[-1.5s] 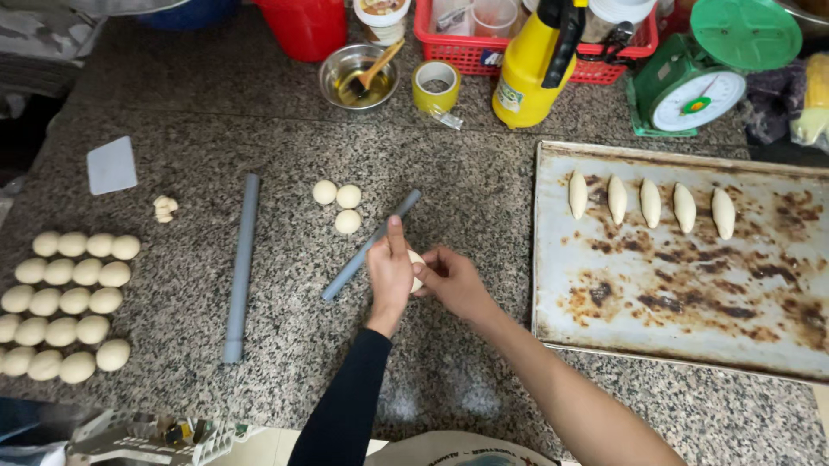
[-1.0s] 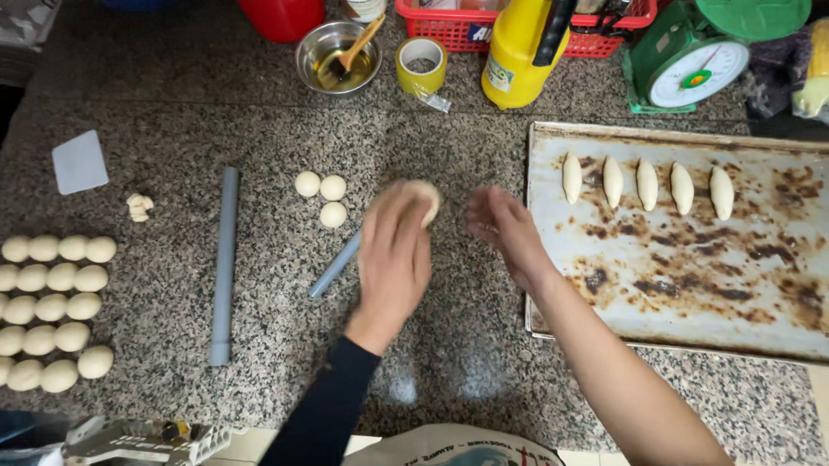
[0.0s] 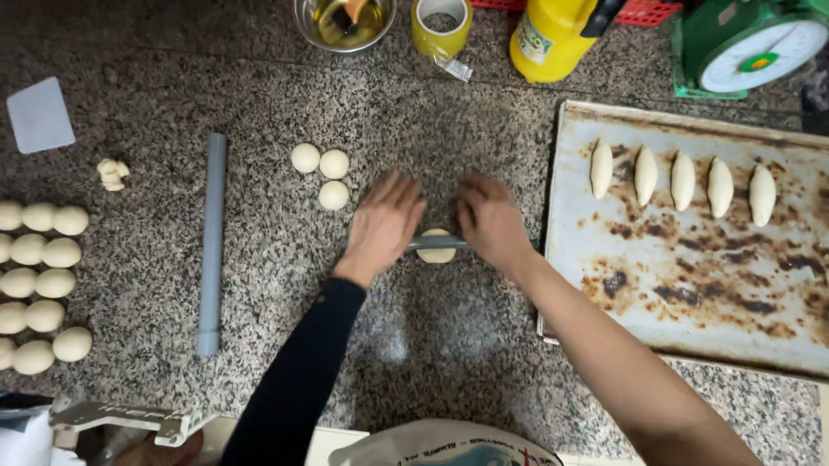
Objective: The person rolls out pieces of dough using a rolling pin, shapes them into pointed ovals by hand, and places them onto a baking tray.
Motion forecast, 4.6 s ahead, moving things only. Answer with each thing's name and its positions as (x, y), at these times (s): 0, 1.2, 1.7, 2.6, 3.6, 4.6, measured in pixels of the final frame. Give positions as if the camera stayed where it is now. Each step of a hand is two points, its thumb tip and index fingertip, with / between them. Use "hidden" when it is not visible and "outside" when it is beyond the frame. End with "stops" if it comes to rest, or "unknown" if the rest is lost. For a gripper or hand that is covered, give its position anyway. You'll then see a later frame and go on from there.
thin gray rolling pin: (425, 242) (427, 263) (423, 294) (366, 224) stops
piece of pale dough: (437, 246) (438, 260) (433, 259) (434, 249) (435, 260) (435, 271)
left hand: (421, 202)/(414, 179) (414, 254)/(413, 238) (420, 301)/(409, 265) (431, 283)/(430, 249) (431, 292)/(431, 263) (426, 301)/(426, 269)
right hand: (464, 205)/(461, 191) (463, 230)/(469, 219) (462, 290)/(473, 253) (444, 282)/(437, 250) (452, 293)/(442, 262) (450, 296)/(442, 268)

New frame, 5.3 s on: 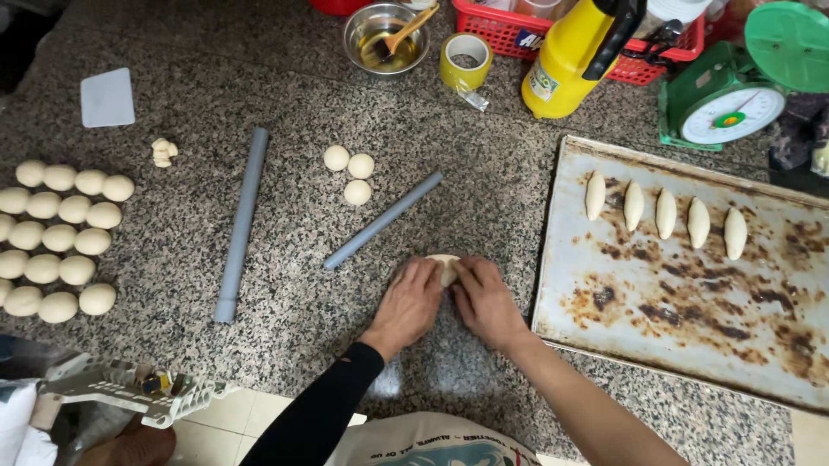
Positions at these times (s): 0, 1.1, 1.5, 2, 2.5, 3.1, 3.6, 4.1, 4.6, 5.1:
piece of pale dough: (444, 268) (442, 283) (447, 281) hidden hidden hidden (455, 283) (457, 287) (459, 307) (461, 331)
left hand: (432, 294)/(435, 266) (432, 327)/(436, 297) (450, 218)/(451, 207) (458, 301)/(452, 266) (456, 354)/(455, 312) (462, 330)/(456, 287) (468, 242)/(465, 215) (474, 243)/(467, 210) (464, 338)/(459, 297) (469, 336)/(458, 292)
right hand: (458, 293)/(454, 268) (448, 327)/(445, 303) (455, 234)/(457, 218) (447, 302)/(458, 272) (443, 358)/(457, 321) (449, 324)/(456, 294) (466, 242)/(473, 222) (469, 242)/(481, 222) (446, 339)/(452, 306) (454, 333)/(471, 293)

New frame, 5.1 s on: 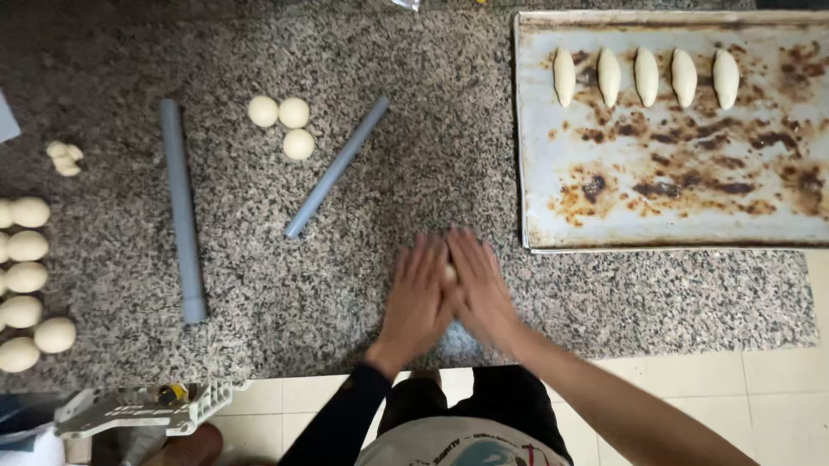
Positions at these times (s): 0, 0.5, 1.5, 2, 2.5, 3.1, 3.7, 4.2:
piece of pale dough: (448, 274) (463, 291) (783, 145) (769, 81) (778, 76) (802, 81) stops
piece of pale dough: (263, 111) (263, 111) (263, 111) (263, 111) (263, 111) (263, 111) (263, 111) (280, 123)
left hand: (456, 278)/(438, 234) (451, 305)/(454, 277) (784, 163)/(768, 137) (783, 93)/(760, 77) (799, 87)/(769, 62) (792, 145)/(772, 116) (326, 177)/(297, 143) (289, 143)/(286, 95)
right hand: (443, 277)/(451, 231) (471, 306)/(465, 277) (775, 142)/(762, 131) (753, 89)/(737, 80) (762, 87)/(735, 60) (706, 109)/(695, 89) (465, 143)/(448, 127) (452, 163)/(441, 151)

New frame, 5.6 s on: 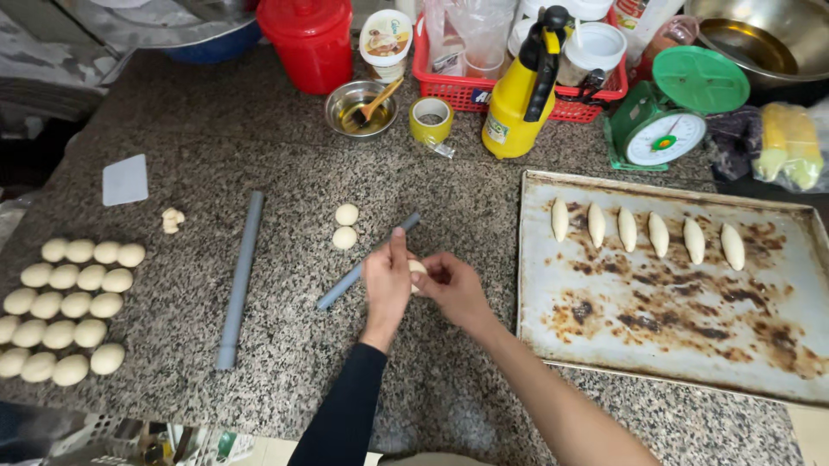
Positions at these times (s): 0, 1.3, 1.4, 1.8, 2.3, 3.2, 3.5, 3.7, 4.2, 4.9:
thin gray rolling pin: (367, 263) (367, 263) (367, 263) (419, 268) (423, 272) (417, 288) (419, 284) (419, 307) (380, 260) (372, 262)
piece of pale dough: (416, 273) (433, 274) (432, 275) (434, 276) (431, 273) (433, 283) stops
left hand: (395, 232)/(410, 262) (427, 294)/(431, 274) (402, 285)/(398, 263) (408, 279)/(425, 254) (416, 229)/(409, 208) (412, 300)/(413, 282) (414, 256)/(402, 233) (414, 308)/(404, 278) (374, 280)/(378, 257) (425, 302)/(424, 281)
right hand: (417, 276)/(419, 270) (485, 246)/(473, 245) (483, 253)/(473, 251) (461, 276)/(455, 259) (451, 225)/(458, 215) (464, 294)/(459, 275) (448, 249)/(456, 227) (452, 297)/(455, 270) (450, 292)/(448, 264) (443, 302)/(434, 283)

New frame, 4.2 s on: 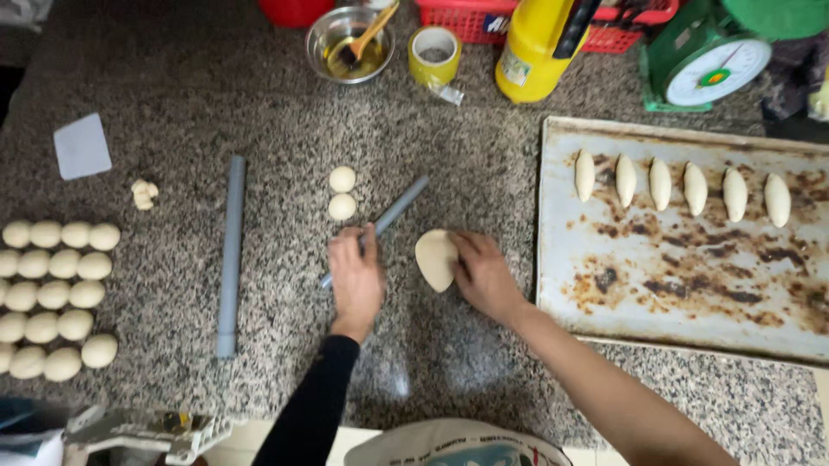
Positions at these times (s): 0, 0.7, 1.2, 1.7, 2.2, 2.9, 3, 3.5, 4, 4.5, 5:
piece of pale dough: (437, 259) (431, 252) (433, 254) (434, 253) (433, 262) (433, 268) (434, 276) (433, 277) (435, 294) (441, 296) hidden
left hand: (371, 253)/(374, 228) (427, 274)/(425, 251) (429, 288)/(428, 265) (430, 294)/(431, 266) (436, 300)/(433, 273) (430, 306)/(428, 280) (431, 303)/(427, 276) (430, 320)/(428, 286) (432, 339)/(432, 305) (429, 236)/(428, 221) (462, 293)/(452, 259)
right hand: (454, 264)/(451, 234) (446, 274)/(436, 254) (444, 287)/(436, 262) (448, 293)/(436, 264) (445, 300)/(438, 271) (452, 306)/(439, 279) (453, 299)/(442, 272) (446, 318)/(438, 284) (447, 333)/(441, 308) (432, 243)/(436, 224) (457, 292)/(456, 265)

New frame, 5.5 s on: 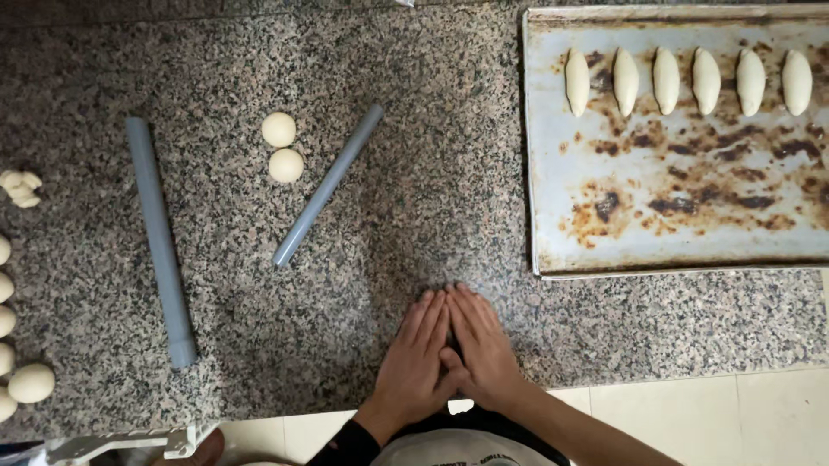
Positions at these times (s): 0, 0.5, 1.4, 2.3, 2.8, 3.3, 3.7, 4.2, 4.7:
piece of pale dough: hidden hidden (454, 304) (447, 241) (463, 314) (558, 297) (761, 241) outside outside
left hand: (464, 349)/(446, 290) (452, 238)/(441, 194) (468, 313)/(453, 258) (452, 182)/(426, 142) (451, 336)/(432, 283) (558, 318)/(563, 285) (763, 259)/(759, 223) outside outside
right hand: (443, 334)/(452, 290) (448, 234)/(450, 193) (449, 305)/(451, 265) (454, 183)/(467, 146) (480, 341)/(492, 280) (567, 305)/(559, 280) (782, 242)/(767, 217) outside outside

